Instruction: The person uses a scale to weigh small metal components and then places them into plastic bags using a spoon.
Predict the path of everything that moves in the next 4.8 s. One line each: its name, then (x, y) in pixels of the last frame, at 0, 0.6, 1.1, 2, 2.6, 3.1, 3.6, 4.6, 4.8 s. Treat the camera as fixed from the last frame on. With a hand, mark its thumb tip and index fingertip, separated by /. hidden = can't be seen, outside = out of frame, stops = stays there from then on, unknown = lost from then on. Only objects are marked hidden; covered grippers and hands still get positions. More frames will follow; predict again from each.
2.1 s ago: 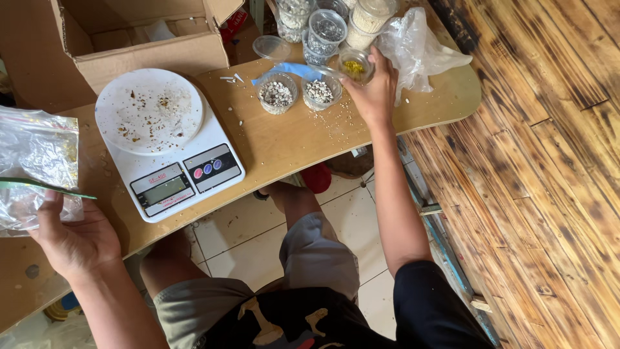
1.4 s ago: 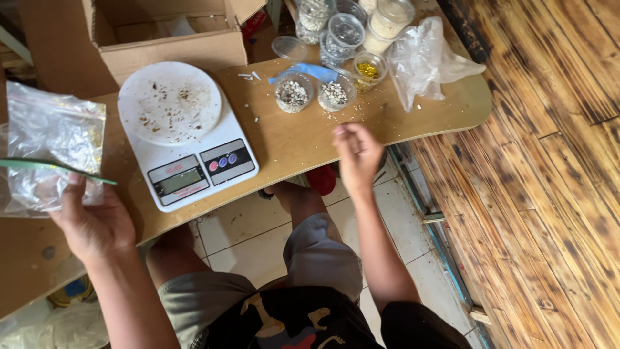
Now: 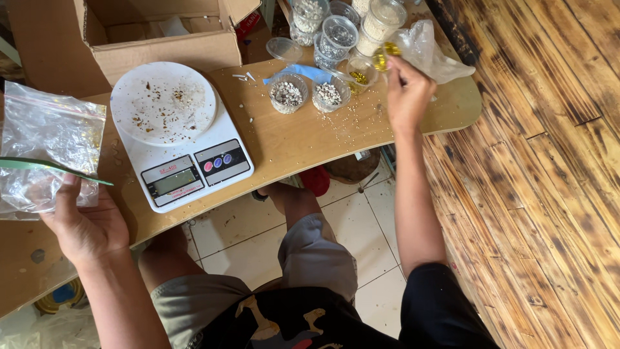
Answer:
green plastic spoon: (50, 166) (56, 169) (52, 169) (89, 160) (232, 95) (240, 99) (232, 104) (238, 121) (237, 119)
empty clear zip bag: (50, 147) (53, 150) (50, 147) (92, 134) (16, 202) (49, 196) stops
small cup of gold flakes: (386, 56) (382, 80) stops
open cardboard box: (157, 34) (157, 34) (157, 34) (157, 34) (157, 34) (157, 34) (155, 7) (143, 4) (142, 3)
left hand: (75, 179)/(37, 166) (71, 180)/(36, 163) (75, 181)/(41, 164) (88, 164)/(62, 158) outside outside/(32, 294) (120, 23)/(128, 14) (134, 68)/(146, 51) (149, 62)/(145, 55)
right hand: (390, 64)/(391, 51) (382, 89)/(382, 78) (390, 100)/(386, 93) (135, 178)/(134, 180) (251, 126)/(248, 127) (257, 130)/(255, 129) (250, 129)/(250, 134) stops

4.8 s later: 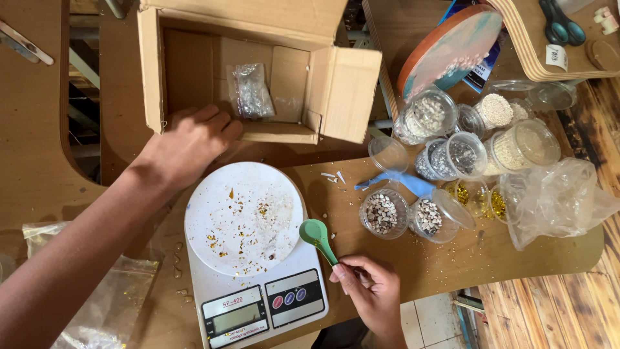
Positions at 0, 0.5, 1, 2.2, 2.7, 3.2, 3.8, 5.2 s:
green plastic spoon: (323, 244) (323, 244) (324, 246) (341, 224) (300, 269) (275, 283) (282, 250) (309, 343)
open cardboard box: (242, 78) (236, 93) (244, 102) stops
small zip bag of silver flakes: (251, 92) (251, 92) (255, 106) (273, 144) (274, 295) (269, 317) (273, 288) (281, 335)
left hand: (236, 152)/(233, 137) (207, 143)/(210, 156) (235, 97)/(268, 86) (243, 146)/(257, 146) (249, 315)/(263, 317) outside (234, 322)/(225, 321) (260, 347)/outside
right hand: (338, 268)/(335, 270) (339, 269)/(337, 270) (339, 269)/(337, 271) (346, 265)/(339, 257) (339, 291)/(302, 292) (300, 333)/(299, 316) (309, 291)/(306, 281) outside

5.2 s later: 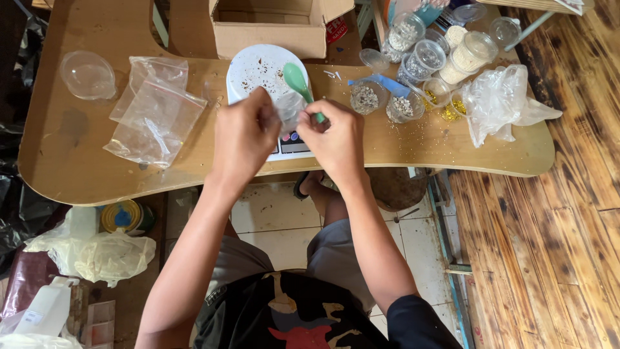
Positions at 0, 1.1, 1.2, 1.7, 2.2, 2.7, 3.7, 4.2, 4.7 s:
green plastic spoon: (303, 90) (289, 87) (280, 91) (326, 78) (329, 81) (330, 82) (287, 90) (322, 98) (337, 104)
small zip bag of silver flakes: (287, 111) (293, 130) (289, 130) (338, 106) (337, 110) (335, 110) (326, 141) (287, 153) (309, 124)
clear cup with hinged lid: (88, 75) (88, 75) (88, 75) (90, 75) (242, 59) (279, 77) stops
left hand: (273, 115)/(268, 120) (272, 132)/(261, 130) (269, 129)/(258, 125) (94, 77)/(62, 42) (220, 63)/(226, 63) (224, 54)/(259, 64) (329, 173)/(318, 98) (305, 158)/(299, 116) (301, 153)/(292, 111)
right hand: (303, 117)/(304, 118) (317, 113)/(302, 103) (308, 123)/(301, 115) (348, 108)/(347, 101) (348, 111)/(345, 105) (348, 111)/(348, 107) (334, 119)/(321, 113) (344, 121)/(326, 124) (328, 144)/(327, 141)

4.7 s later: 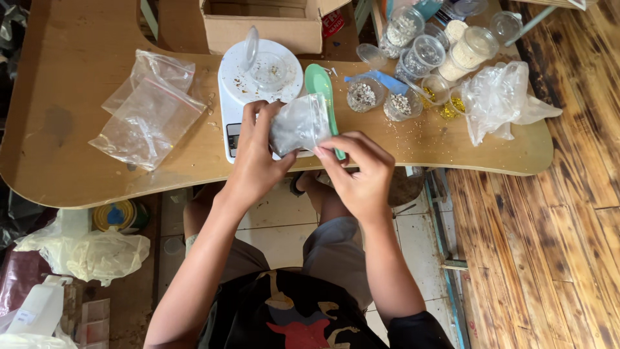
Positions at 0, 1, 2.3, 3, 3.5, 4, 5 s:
green plastic spoon: (327, 105) (339, 119) (306, 139) (295, 152) (286, 147) (284, 144) (280, 103)
small zip bag of silver flakes: (299, 124) (273, 142) (284, 132) (283, 141) (274, 142) (271, 140) (241, 107)
left hand: (292, 153)/(282, 109) (242, 136)/(251, 128) (244, 141)/(254, 120) (246, 134)/(269, 120) (238, 130)/(259, 118) (259, 152)/(264, 124) (209, 100)/(215, 97)
right hand: (318, 146)/(317, 144) (349, 158)/(339, 160) (335, 143)/(330, 143) (315, 149)/(312, 149) (300, 149)/(287, 145) (300, 145)/(289, 140) (296, 106)/(287, 102)

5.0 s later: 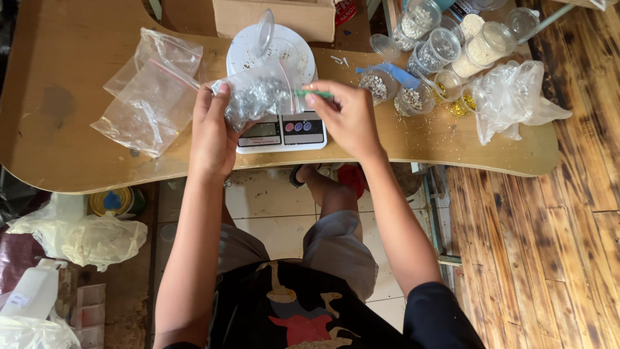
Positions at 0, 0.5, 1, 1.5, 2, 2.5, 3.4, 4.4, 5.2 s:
green plastic spoon: (296, 93) (298, 75) (294, 73) (292, 67) (294, 65) (299, 64) (300, 60) (300, 56) (287, 63)
small zip bag of silver flakes: (254, 95) (249, 85) (243, 87) (240, 87) (235, 86) (232, 87) (218, 98) stops
left hand: (222, 87)/(227, 84) (212, 86)/(215, 83) (207, 89)/(210, 86) (209, 96)/(210, 94) (205, 96)/(205, 95) (200, 102)/(201, 101) (188, 117)/(190, 111) (185, 117)/(187, 111) (185, 118)/(185, 112)
right hand: (312, 97)/(304, 92) (312, 76)/(305, 70) (306, 76)/(299, 69) (303, 72)/(299, 67) (306, 71)/(301, 63) (311, 69)/(307, 61) (310, 64)/(306, 55) (309, 62)/(305, 49) (304, 68)/(291, 58)

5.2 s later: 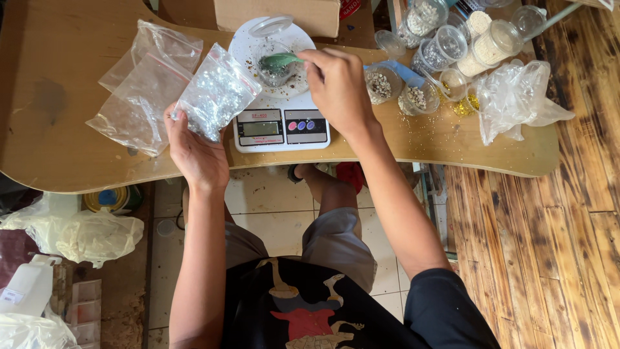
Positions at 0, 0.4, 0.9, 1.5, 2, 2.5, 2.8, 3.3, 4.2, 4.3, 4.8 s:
green plastic spoon: (292, 58) (297, 51) (286, 67) (287, 74) (291, 77) (287, 80) (263, 101) (249, 121) (262, 115) stops
small zip bag of silver flakes: (217, 92) (219, 93) (215, 94) (217, 98) (219, 106) (222, 109) (230, 110) (235, 118) (241, 119) (240, 119) (238, 113)
left hand: (185, 114)/(185, 107) (184, 114)/(187, 107) (183, 114)/(186, 108) (183, 116)/(186, 111) (200, 116)/(190, 117) (206, 118)/(191, 120) (210, 115)/(195, 114) (186, 111)/(203, 97) (225, 142)/(215, 86) (232, 151)/(204, 84) (224, 139)/(227, 112)
right hand: (309, 64)/(296, 53) (313, 58)/(302, 46) (309, 71)/(299, 61) (311, 77)/(297, 69) (315, 79)/(303, 72) (314, 79)/(298, 72) (279, 97)/(264, 94) (269, 113)/(257, 114) (276, 110)/(265, 106) (276, 109)/(266, 105) (281, 108)/(268, 104)

